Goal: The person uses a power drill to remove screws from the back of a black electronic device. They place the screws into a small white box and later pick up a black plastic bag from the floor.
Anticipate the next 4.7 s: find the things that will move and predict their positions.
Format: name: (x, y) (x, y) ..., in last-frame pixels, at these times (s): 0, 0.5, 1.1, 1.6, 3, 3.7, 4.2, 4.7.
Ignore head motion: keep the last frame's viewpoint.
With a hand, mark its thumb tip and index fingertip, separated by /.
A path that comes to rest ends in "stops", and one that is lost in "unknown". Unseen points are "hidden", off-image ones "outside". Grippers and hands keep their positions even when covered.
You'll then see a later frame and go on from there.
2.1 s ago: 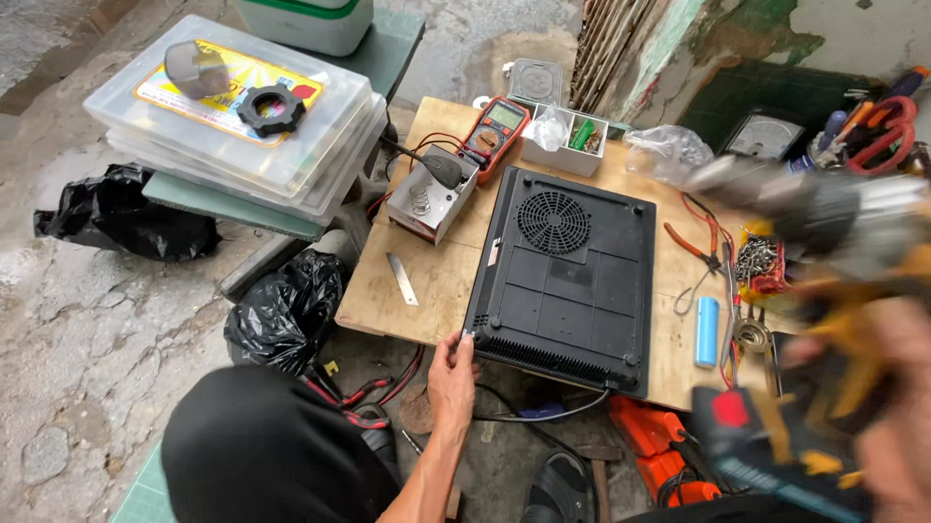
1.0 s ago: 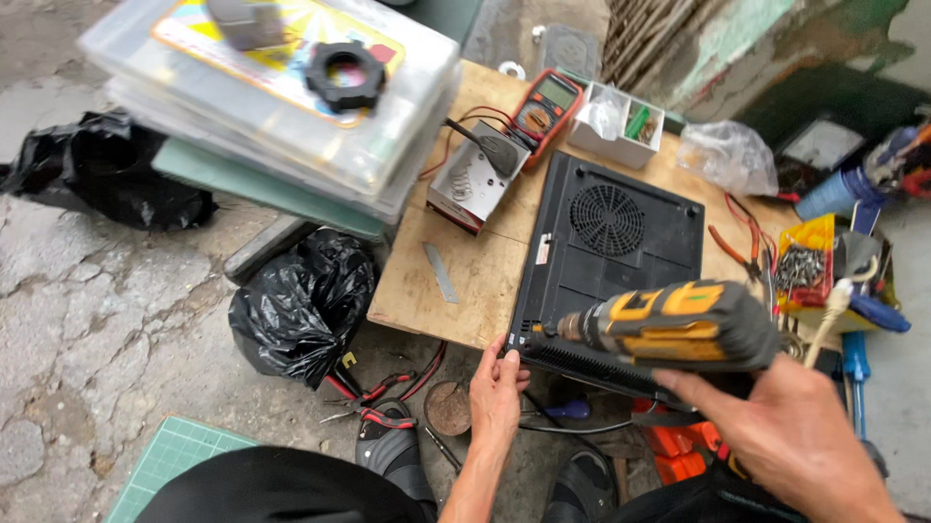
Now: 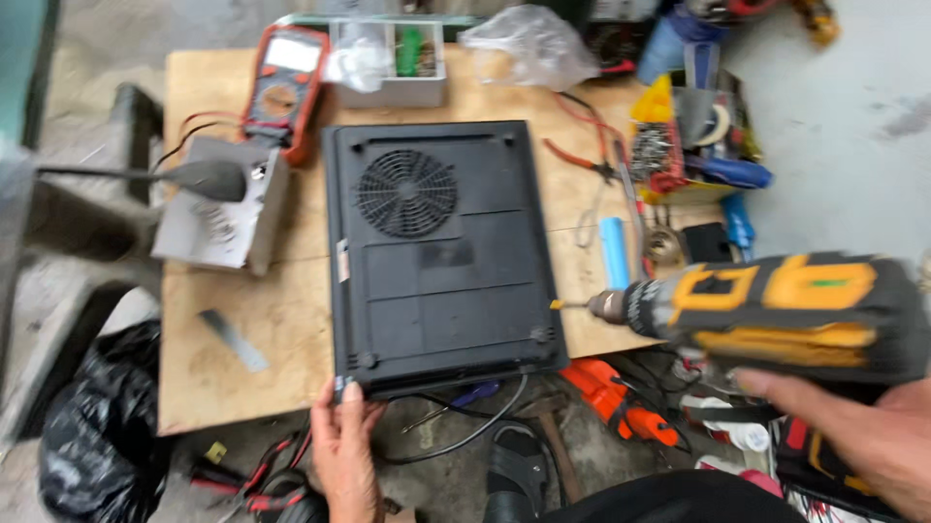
yellow and black cordless drill: (793, 320) (733, 382) (679, 368) (655, 333) (658, 341) (694, 354) (762, 366) (694, 317)
black induction cooktop: (441, 259) (414, 258) (418, 255) (429, 251) (441, 254) (437, 259) stops
left hand: (350, 395)/(337, 378) (331, 394)/(319, 383) (333, 390)/(322, 376) (338, 387)/(333, 375) (546, 374)/(556, 347) (543, 369)/(554, 344) (562, 361)/(558, 345) (323, 290)/(342, 275)
right hand: (738, 374)/(754, 317) (711, 426)/(686, 374) (676, 405)/(643, 338) (654, 400)/(671, 400) (646, 408)/(640, 387) (677, 426)/(727, 444) (708, 442)/(750, 471) (613, 365)/(571, 356)

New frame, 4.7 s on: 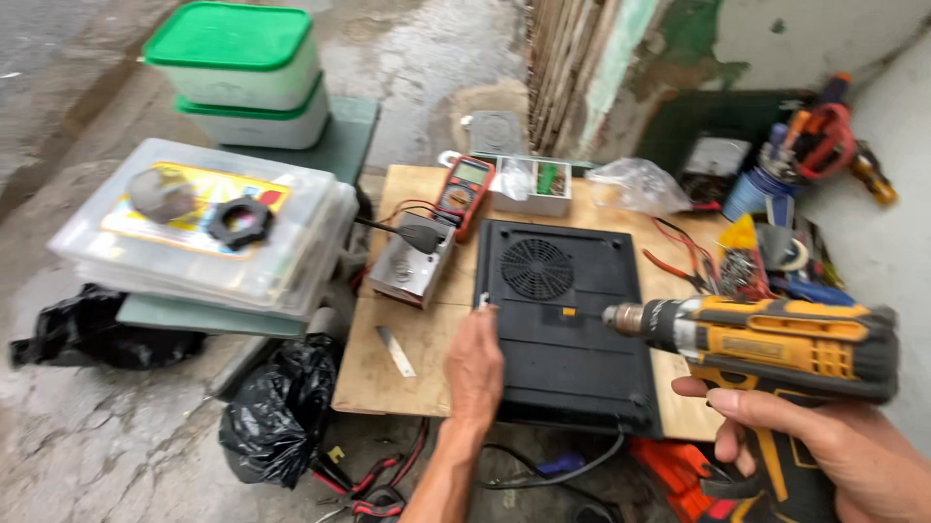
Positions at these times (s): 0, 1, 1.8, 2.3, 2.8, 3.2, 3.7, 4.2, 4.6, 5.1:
yellow and black cordless drill: (778, 360) (690, 282) (693, 284) (692, 283) (700, 286) stops
small white cardboard box: (413, 260) (421, 327) (434, 328) stops
metal coil spring: (402, 270) (402, 270) (402, 270) (402, 270) (402, 270) (436, 310) (433, 308) (435, 304) (443, 302) (447, 305)
left hand: (487, 318)/(497, 314) (427, 372)/(426, 362) (441, 320)/(431, 339) (427, 351)/(415, 339) (419, 330)/(416, 315) (444, 311)/(448, 291) (441, 317)/(439, 299) (446, 313)/(440, 292) (445, 314)/(454, 289) (452, 316)/(436, 281)
right hand: (714, 386)/(678, 387) (655, 297)/(650, 278) (658, 297)/(656, 280) (659, 301)/(658, 286) stops

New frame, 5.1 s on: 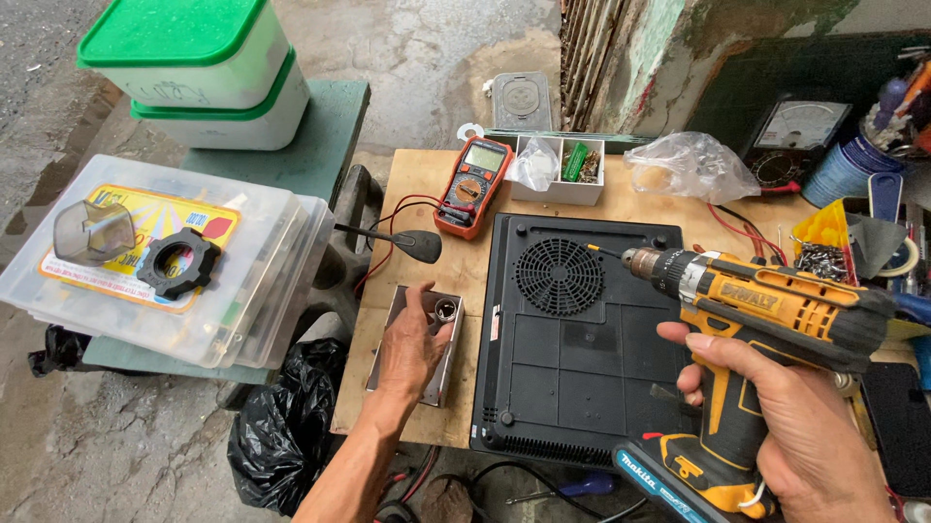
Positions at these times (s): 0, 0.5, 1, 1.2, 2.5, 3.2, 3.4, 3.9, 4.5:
yellow and black cordless drill: (749, 320) (740, 322) (742, 320) (772, 329) (647, 256) (560, 210) (564, 209) (568, 214) (541, 205)
black induction cooktop: (582, 338) (582, 338) (582, 338) (585, 334) (631, 367) (628, 376) stops
left hand: (451, 325)/(432, 285) (396, 335)/(405, 323) (438, 345)/(442, 335) (488, 418)/(474, 387) (560, 501)/(553, 491) (539, 327)/(505, 294) stops
right hand: (693, 340)/(692, 305) (681, 337)/(685, 304) (685, 339)/(683, 309) (708, 351)/(708, 328) (598, 309)/(607, 304) (530, 261)/(541, 254) (534, 261)/(544, 256) (536, 269)/(548, 266) (552, 263)/(558, 257)

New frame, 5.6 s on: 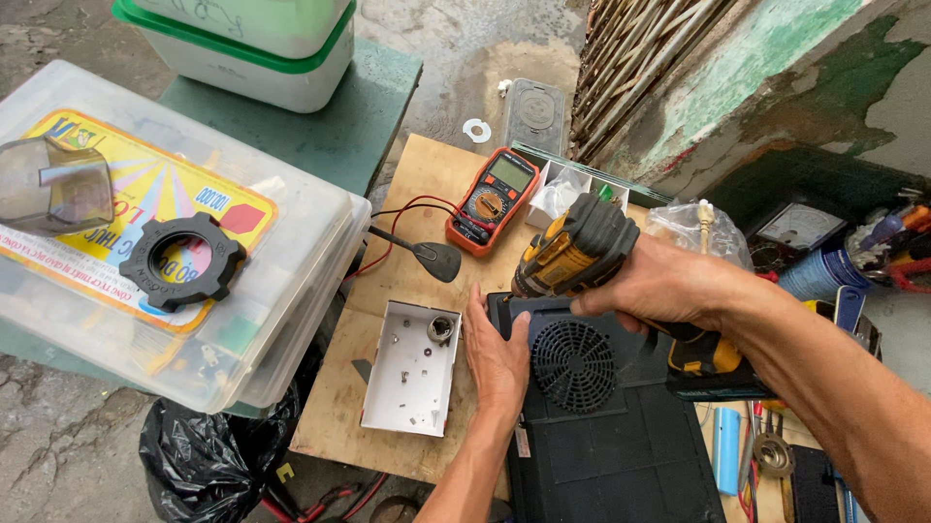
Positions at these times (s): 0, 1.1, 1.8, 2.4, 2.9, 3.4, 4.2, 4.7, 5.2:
yellow and black cordless drill: (582, 250) (621, 261) (820, 296) (835, 296) (811, 283) (787, 270) (764, 251) (774, 256) (786, 258)
black induction cooktop: (604, 424) (603, 425) (590, 404) (594, 387) (589, 383) (592, 385) (587, 391) stops
left hand: (523, 314)/(471, 282) (524, 315)/(494, 289) (643, 323)/(623, 299) (643, 316)/(629, 286) stops
right hand: (574, 310)/(595, 306) (596, 324)/(603, 319) (770, 330)/(765, 332) (801, 327)/(782, 320) (786, 315)/(770, 315) (770, 305)/(757, 297) (771, 297)/(795, 288) (768, 297)/(764, 293) (771, 301)/(783, 301)

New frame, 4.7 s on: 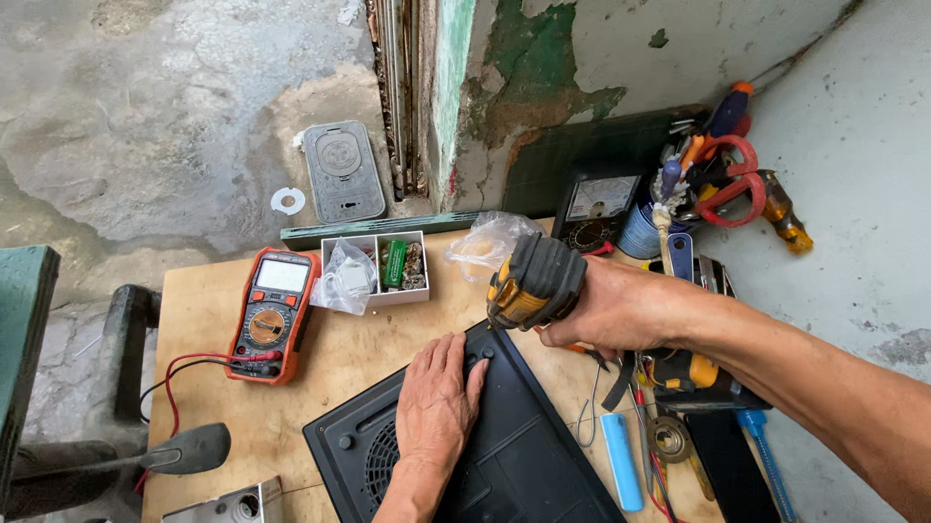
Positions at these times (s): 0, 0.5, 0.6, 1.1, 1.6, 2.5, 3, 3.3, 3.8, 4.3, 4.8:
yellow and black cordless drill: (541, 286) (549, 288) (560, 282) (689, 345) (693, 443) (529, 501) (547, 480) (545, 486) (549, 479) (583, 484) (617, 457)
black induction cooktop: (471, 456) (472, 457) (470, 456) (480, 464) outside outside outside outside outside outside (485, 521)
small dark screw: hidden hidden hidden (463, 347) (390, 413) outside outside outside outside hidden hidden
left hand: (485, 364)/(460, 335) (485, 364)/(461, 335) (484, 364)/(460, 335) (476, 372)/(465, 337) outside/(346, 497) outside outside/(276, 522) outside outside outside (334, 490)/(335, 448)
right hand: (548, 339)/(548, 331) (550, 344)/(561, 340) (548, 342)/(556, 332) (626, 388)/(618, 396) (659, 512)/(619, 499) outside/(468, 492) (489, 520)/(495, 438) (495, 522)/(496, 458) (496, 513)/(498, 450) (527, 517)/(527, 461) (561, 481)/(559, 430)

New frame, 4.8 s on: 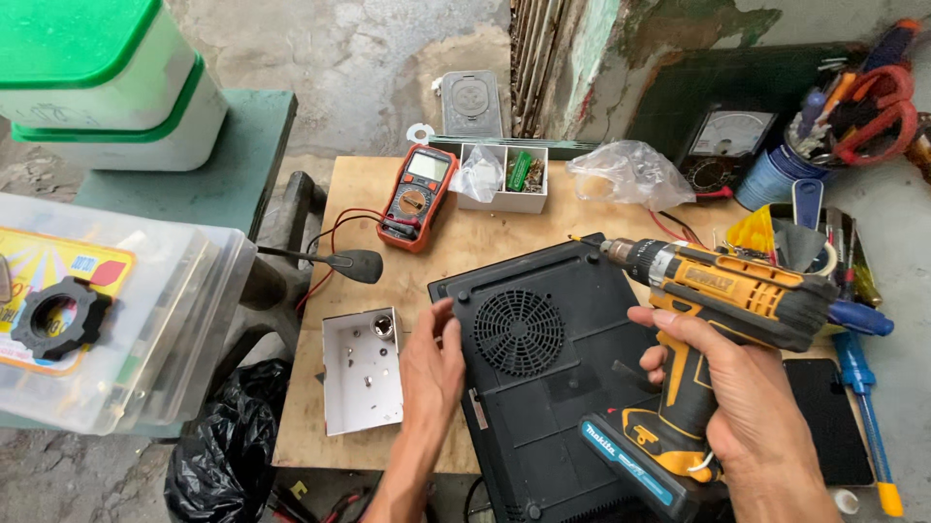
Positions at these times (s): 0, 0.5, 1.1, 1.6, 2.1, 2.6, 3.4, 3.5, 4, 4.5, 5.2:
yellow and black cordless drill: (713, 305) (885, 383) (709, 425) (555, 392) (534, 384) (535, 373) (521, 363) (525, 362) (519, 369) (542, 390) (530, 386)
black induction cooktop: (567, 381) (558, 386) (554, 393) (551, 386) (543, 388) (543, 396) (524, 407) (524, 408) (524, 410) (520, 425) (508, 433)
left hand: (450, 321)/(451, 299) outside/(518, 500) (510, 491)/(495, 465) (483, 448)/(468, 412) (483, 447)/(469, 412) (482, 446)/(471, 410) (474, 416)/(466, 382) (475, 414)/(467, 385) (480, 406)/(475, 385) (474, 403)/(474, 385) (481, 402)/(482, 398)
right hand: (658, 314)/(658, 290) (793, 377)/(795, 358) (642, 472)/(633, 437) (531, 457)/(541, 463) (521, 452)/(545, 460) (557, 428)/(508, 389) (533, 424)/(501, 394) (533, 427)/(518, 406) (522, 439)/(502, 406) (534, 466)/(535, 441) (527, 455)/(535, 448)

